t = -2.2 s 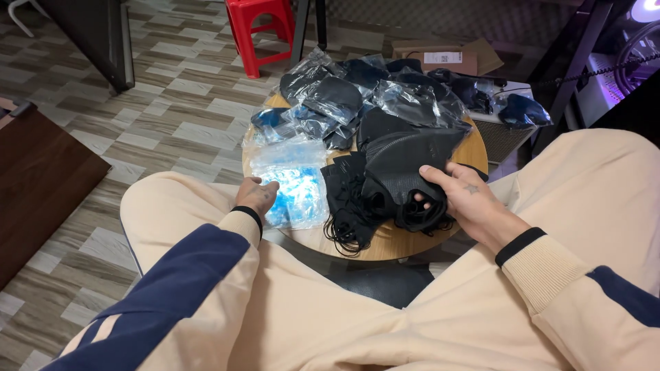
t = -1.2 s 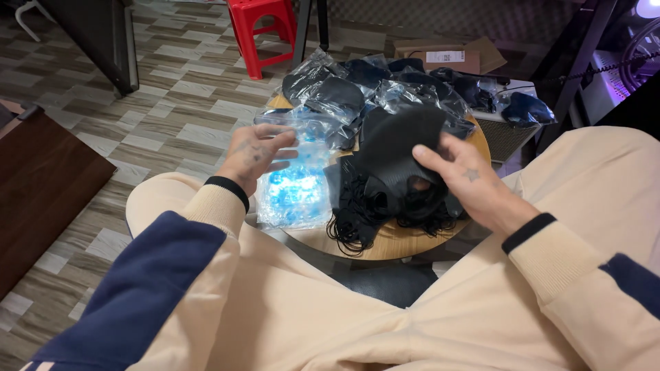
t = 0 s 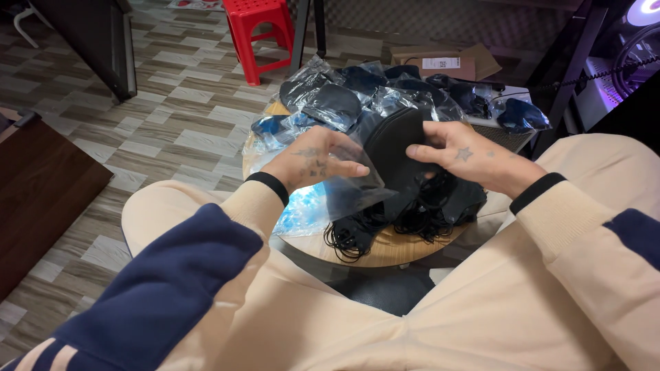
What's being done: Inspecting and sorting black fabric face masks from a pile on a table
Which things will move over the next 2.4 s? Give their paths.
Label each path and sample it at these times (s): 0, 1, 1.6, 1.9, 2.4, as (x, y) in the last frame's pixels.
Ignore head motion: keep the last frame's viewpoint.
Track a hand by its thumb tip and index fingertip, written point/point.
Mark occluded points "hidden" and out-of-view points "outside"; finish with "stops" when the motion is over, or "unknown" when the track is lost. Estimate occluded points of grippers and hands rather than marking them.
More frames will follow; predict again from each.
stack of black face masks: (394, 149) (367, 179) (376, 158) (377, 161) (344, 140)
clear plastic bag: (356, 180) (363, 179) (376, 154) (378, 158) (355, 138)
left hand: (373, 173)/(368, 155) (394, 162)/(387, 128) (365, 154)/(355, 146) (376, 153)/(369, 143) (333, 130)/(326, 129)
right hand: (401, 155)/(394, 144) (388, 172)/(387, 171) (384, 159)/(385, 157) (385, 167)/(382, 162) (440, 141)/(429, 143)

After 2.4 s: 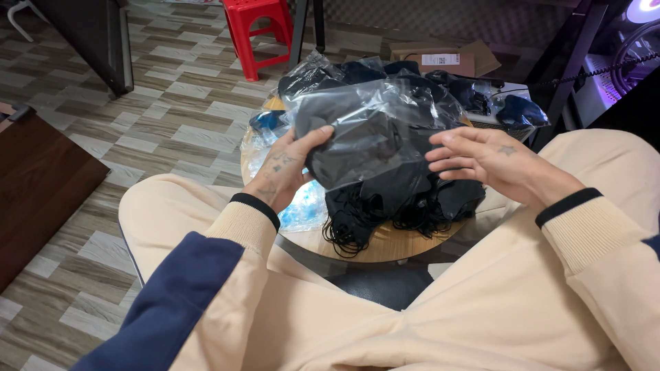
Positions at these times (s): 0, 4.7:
left hand: (335, 125)/(327, 124) (324, 186)/(309, 216)

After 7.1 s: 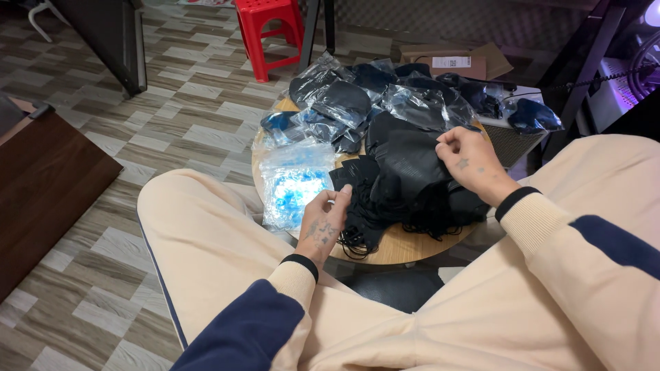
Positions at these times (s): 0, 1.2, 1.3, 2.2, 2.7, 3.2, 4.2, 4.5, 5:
bunch of black face masks: (410, 167) (354, 215) (354, 214) (354, 209) (352, 208) (365, 211) (371, 213) (371, 213) (351, 214)
black fabric face mask: hidden (408, 170) (408, 170) (417, 162) (375, 203) (373, 208) (372, 211) (372, 211) hidden
left hand: (347, 186)/(347, 205) (352, 204)/(342, 210) (355, 203)/(344, 209) (351, 195)/(338, 196) (356, 189)/(358, 191) (344, 163)/(355, 182) (336, 174)/(356, 173) (340, 171)/(360, 171) (343, 194)/(336, 207)
right hand: (437, 150)/(437, 146) (425, 180)/(431, 155) (424, 182)/(431, 155) (448, 141)/(441, 135) (399, 184)/(391, 186) (395, 194)/(400, 190) (390, 192)/(383, 204) (389, 192)/(383, 202) (397, 188)/(392, 186)

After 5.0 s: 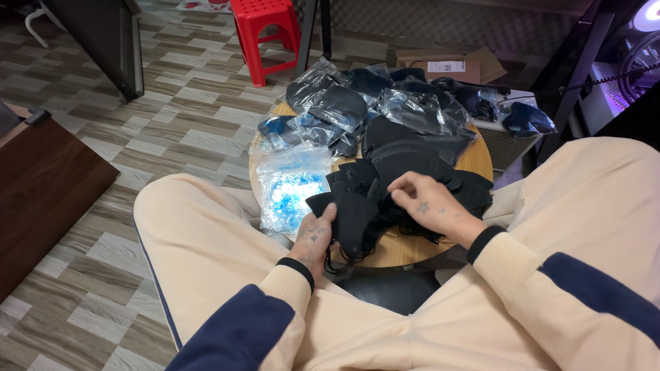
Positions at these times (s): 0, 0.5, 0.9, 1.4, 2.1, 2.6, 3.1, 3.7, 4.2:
bunch of black face masks: (349, 218) (348, 217) (348, 217) (348, 218) (348, 219) (348, 217) (341, 212) (356, 215) (363, 216)
black fabric face mask: (407, 167) (407, 167) (407, 167) (405, 172) (405, 172) (410, 173) (377, 196) (363, 208) (364, 213)
left hand: (340, 198)/(334, 211) (339, 201)/(336, 211) (338, 202)/(335, 210) (339, 201)/(334, 209) (336, 203)/(333, 212) (336, 202)/(330, 211) (338, 191)/(336, 201) (342, 178)/(359, 193) (344, 177)/(347, 196)
right hand: (393, 192)/(389, 190) (406, 192)/(405, 181) (407, 190)/(404, 180) (426, 171)/(428, 157) (429, 175)/(436, 160) (442, 153)/(436, 149) (408, 166)/(397, 167) (385, 194)/(388, 194) (384, 193)/(378, 205)

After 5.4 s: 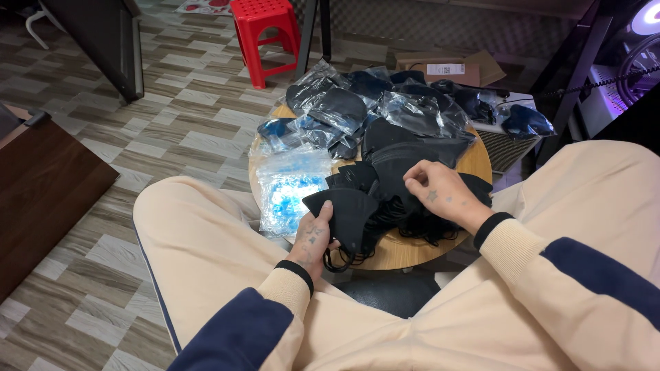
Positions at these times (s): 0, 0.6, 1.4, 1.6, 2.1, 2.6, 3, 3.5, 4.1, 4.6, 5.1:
bunch of black face masks: (345, 214) (349, 213) (345, 211) (342, 209) (352, 214) (360, 216) (365, 216) (367, 217) (348, 214) stops
black fabric face mask: (400, 170) (400, 170) (409, 167) (413, 172) (366, 210) (367, 214) (366, 214) (368, 215) hidden hidden hidden
left hand: (330, 200)/(330, 211) (336, 196)/(334, 207) (329, 196)/(329, 208) (327, 193)/(329, 205) (354, 188)/(355, 199) (349, 180)/(351, 201) (330, 173)/(353, 170) (332, 176)/(358, 176) (332, 197)/(334, 209) stops
right hand: (407, 182)/(405, 180) (413, 193)/(409, 185) (440, 146)/(437, 141) (439, 151)/(437, 147) (385, 196)/(390, 192) (386, 199)/(391, 192) (389, 193)/(382, 205) (383, 192)/(378, 204) (410, 186)/(408, 180) (411, 193)/(409, 186) (423, 182)/(426, 169)

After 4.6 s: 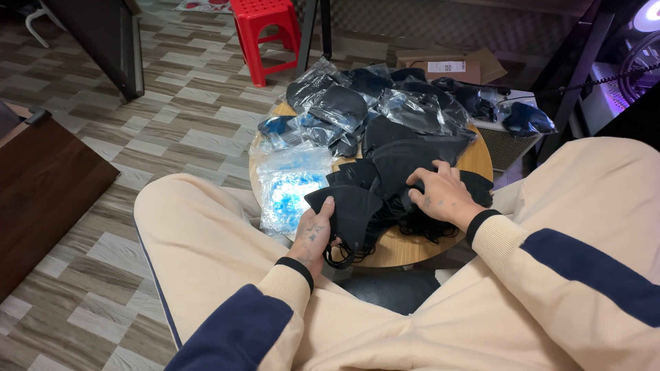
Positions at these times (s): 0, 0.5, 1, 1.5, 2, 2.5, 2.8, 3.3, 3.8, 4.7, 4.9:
bunch of black face masks: (348, 212) (347, 212) (346, 213) (340, 210) (354, 213) (363, 216) (364, 208) (368, 208) (350, 215) stops
black fabric face mask: (402, 168) (404, 170) (406, 173) (382, 192) (364, 210) (365, 214) (365, 207) (369, 207) hidden hidden hidden
left hand: (333, 194)/(335, 206) (333, 194)/(334, 206) (333, 194)/(331, 205) (329, 191)/(329, 203) (357, 187)/(358, 195) (347, 179)/(349, 199) (321, 173)/(342, 166) (340, 173)/(357, 182) (339, 198)/(333, 207) stops
right hand: (411, 191)/(409, 184) (423, 180)/(425, 168) (434, 157)/(433, 153) (409, 170)/(400, 166) (384, 193)/(390, 192) (383, 192)/(381, 198) (387, 189)/(381, 202) (384, 184)/(378, 192) (406, 187)/(405, 183) (412, 190)/(411, 183) (419, 179)/(420, 167)

